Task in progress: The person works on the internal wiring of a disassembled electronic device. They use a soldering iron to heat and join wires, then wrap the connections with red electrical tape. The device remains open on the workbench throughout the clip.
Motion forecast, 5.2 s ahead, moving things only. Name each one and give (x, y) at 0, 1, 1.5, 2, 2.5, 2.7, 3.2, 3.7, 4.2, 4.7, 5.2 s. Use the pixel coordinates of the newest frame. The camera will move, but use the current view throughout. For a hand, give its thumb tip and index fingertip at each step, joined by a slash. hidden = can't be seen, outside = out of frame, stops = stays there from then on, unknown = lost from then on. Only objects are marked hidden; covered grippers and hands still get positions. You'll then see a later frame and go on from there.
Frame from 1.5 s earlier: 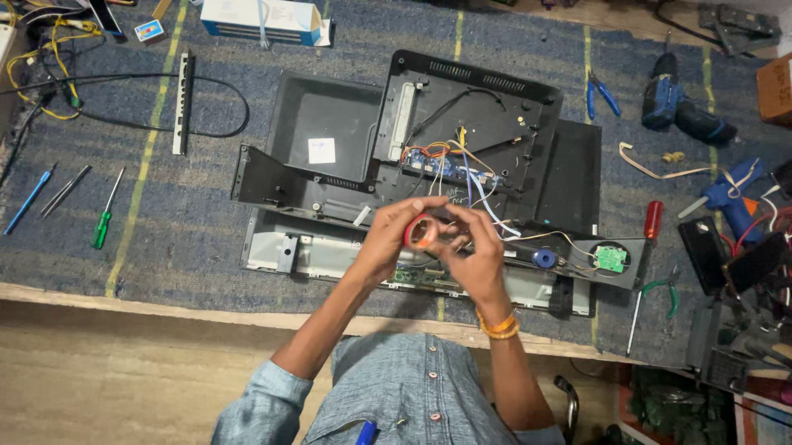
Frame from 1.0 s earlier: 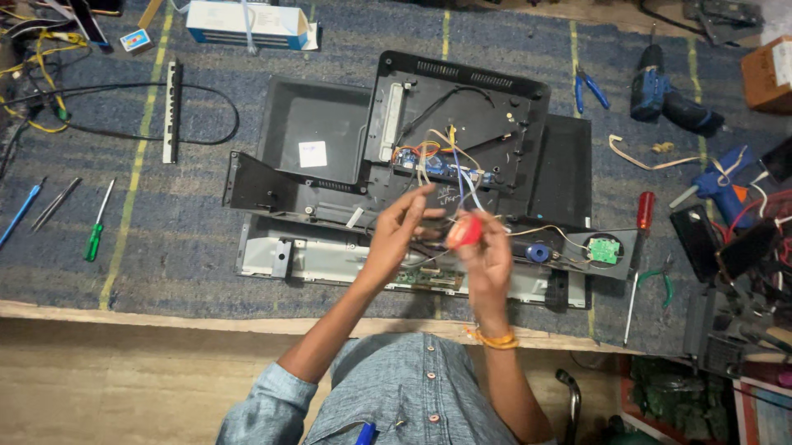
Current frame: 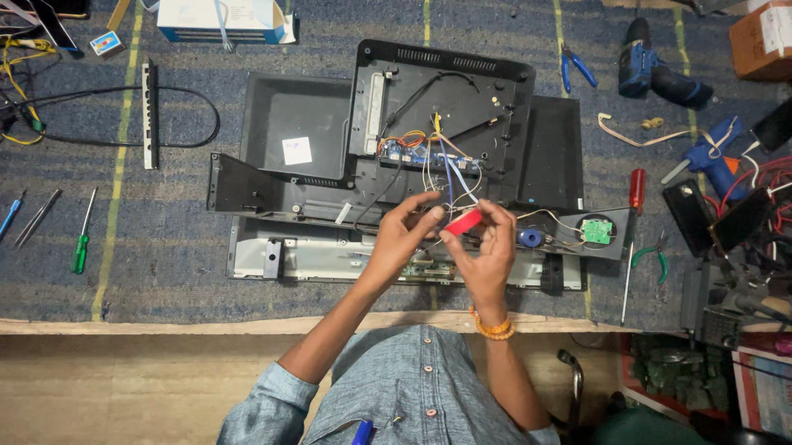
red electrical tape roll: (464, 221) (463, 234) (474, 232) (466, 229) (460, 230) (450, 221) (446, 227) (449, 232) (444, 221) stops
thin white wires: (439, 198) (450, 200) (455, 204) (463, 203) (457, 206) (454, 197) (451, 202) (450, 204) (444, 197) stops
left hand: (439, 214)/(440, 195) (442, 226)/(451, 213) (451, 234)/(456, 222) (453, 235)/(464, 226) (446, 241)/(457, 235) (443, 237)/(450, 223) (447, 249)/(451, 235) (448, 249)/(455, 234) (442, 241)/(450, 227) (442, 225)/(451, 215) (442, 230)/(448, 218)
right hand: (444, 234)/(481, 203) (457, 245)/(458, 223) (488, 236)/(469, 222) (484, 232)/(474, 217) (476, 228)/(463, 212) (464, 230)/(463, 207) (458, 239)/(456, 219) (465, 240)/(460, 220) (460, 227)/(453, 209) (460, 230)/(458, 211) (460, 231)/(457, 217)

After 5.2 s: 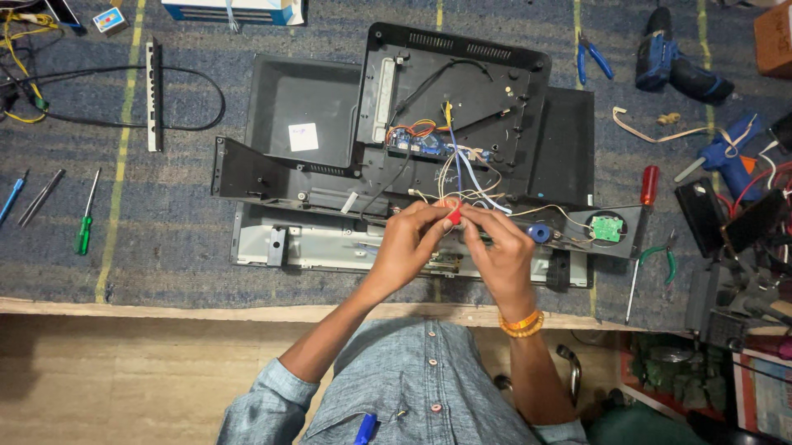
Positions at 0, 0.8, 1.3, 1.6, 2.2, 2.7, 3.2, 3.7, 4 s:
red electrical tape roll: (452, 211) (467, 218) (469, 261) (470, 259) (467, 253) (467, 259) (465, 241) (469, 228) (462, 223)
thin white wires: (447, 188) (439, 186) (454, 219) (455, 217) (456, 215) (454, 211) (454, 207) (457, 199) (454, 193)
left hand: (449, 222)/(455, 210) (445, 230)/(452, 200) (454, 270)/(467, 246) (458, 272)/(466, 247) (449, 261)/(460, 240) (442, 252)/(458, 252) (449, 240)/(453, 234) (450, 229)/(457, 222) (447, 225)/(452, 216)
right hand: (467, 223)/(465, 209) (458, 236)/(468, 217) (462, 277)/(465, 259) (465, 278)/(468, 258) (460, 273)/(461, 255) (463, 278)/(466, 257) (459, 256)/(466, 240) (462, 243)/(469, 226) (457, 237)/(466, 221)

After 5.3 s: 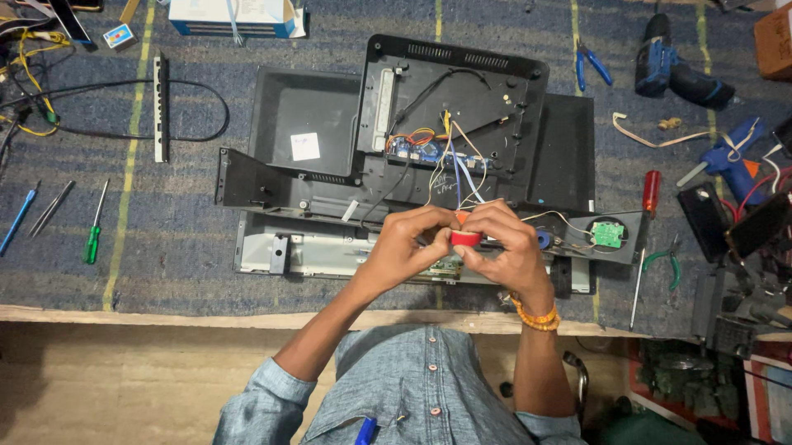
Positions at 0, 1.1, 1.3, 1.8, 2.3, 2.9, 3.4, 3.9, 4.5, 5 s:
red electrical tape roll: (465, 232) (465, 227) (470, 213) (466, 212) (467, 212) (462, 214) (465, 229) (471, 217) (472, 242) (502, 205)
thin white wires: (455, 203) (442, 184) (441, 188) (442, 189) (442, 188) (443, 187) (455, 205) (441, 195) (455, 213) (451, 218)
left hand: (447, 234)/(454, 224) (432, 233)/(457, 213) (448, 223)/(448, 208) (444, 216)/(442, 207) (444, 217)/(439, 207) (446, 220)/(432, 212) (439, 224)/(438, 230) (446, 214)/(446, 209) (445, 233)/(443, 240) (427, 173)/(422, 166)
right hand: (458, 246)/(465, 230) (460, 241)/(466, 225) (459, 233)/(471, 214) (454, 236)/(457, 216) (454, 234)/(457, 214) (454, 243)/(452, 218) (462, 253)/(461, 224) (457, 240)/(463, 212) (503, 258)/(486, 241) (501, 218)/(493, 204)

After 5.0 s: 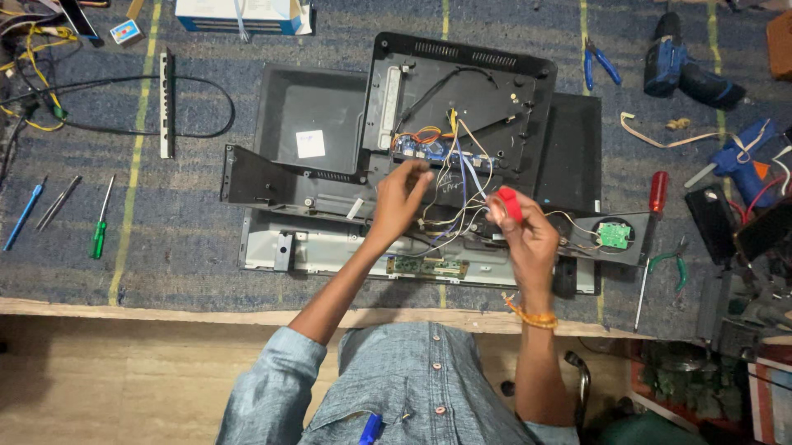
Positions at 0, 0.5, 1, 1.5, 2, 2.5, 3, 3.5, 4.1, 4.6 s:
red electrical tape roll: (507, 204) (501, 196) (534, 178) (489, 151) (501, 155) (505, 168) (464, 210) (464, 213) stops
thin white wires: (455, 216) (456, 210) (456, 177) (453, 172) (456, 178) (452, 173) (450, 174) (452, 179) (454, 186) (451, 190)
left hand: (432, 172)/(427, 164) (426, 198)/(439, 169) (440, 174)/(441, 173) (440, 180)/(442, 187) (438, 188)/(441, 203) (418, 182)/(426, 185) (428, 191)/(438, 185) (432, 203)/(440, 191) (441, 216)/(446, 204) (440, 219)/(448, 209)
right hand: (506, 217)/(498, 203) (498, 203)/(495, 206) (508, 199)/(526, 180) (457, 185)/(479, 149) (454, 188)/(494, 146) (462, 196)/(497, 161) (459, 228)/(462, 221) (471, 223)/(467, 215) stops

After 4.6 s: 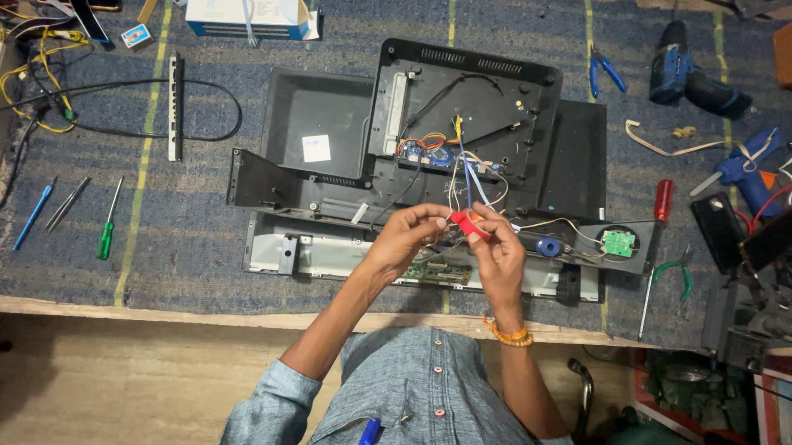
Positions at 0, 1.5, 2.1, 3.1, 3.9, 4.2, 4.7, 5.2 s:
red electrical tape roll: (469, 225) (474, 234) (474, 234) (480, 238) (470, 223) (470, 224) (471, 209) (474, 209)
thin white wires: (455, 195) (478, 203) (477, 202) (470, 203) (478, 212) (478, 209) (478, 195) (479, 193)
left hand: (444, 224)/(452, 214) (458, 230)/(460, 213) (460, 230)/(459, 213) (458, 231)/(461, 226) (459, 219)/(459, 209) (456, 219)/(462, 204) (466, 193)/(464, 192) (463, 197)/(457, 188)
right hand: (472, 232)/(471, 224) (477, 241)/(472, 222) (477, 236)/(468, 226) (466, 239)/(466, 224) (468, 220)/(476, 201) (478, 211)/(482, 200) (477, 201)/(480, 195) (488, 192)/(483, 178)

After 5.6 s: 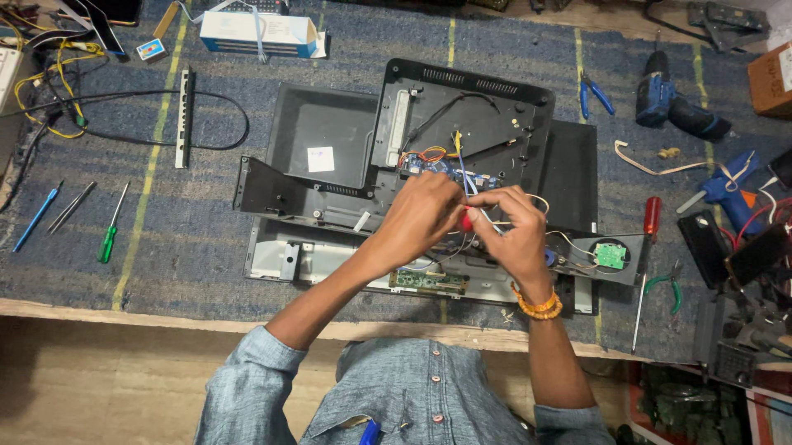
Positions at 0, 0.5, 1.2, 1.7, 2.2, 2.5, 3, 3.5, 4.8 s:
red electrical tape roll: (468, 220) (464, 219) (460, 209) (472, 192) (465, 191) (459, 193) (463, 204) (458, 205) (472, 193)
thin white wires: (473, 205) (473, 205) (479, 203) (479, 220) (474, 211) (473, 209) (475, 207) (474, 212) (467, 221)
left hand: (462, 211)/(457, 202) (460, 210)/(456, 203) (449, 201)/(446, 197) (453, 216)/(453, 212) (451, 201)/(449, 207) (450, 199)/(447, 203) (455, 207)/(451, 200) (442, 184)/(440, 184) (456, 213)/(454, 215)
right hand: (472, 212)/(474, 200) (469, 208)/(474, 204) (449, 228)/(487, 189) (499, 178)/(515, 153) (469, 210)/(477, 206) (468, 211)/(476, 192) (470, 207)/(483, 199) (456, 228)/(477, 195) (457, 223)/(479, 179)

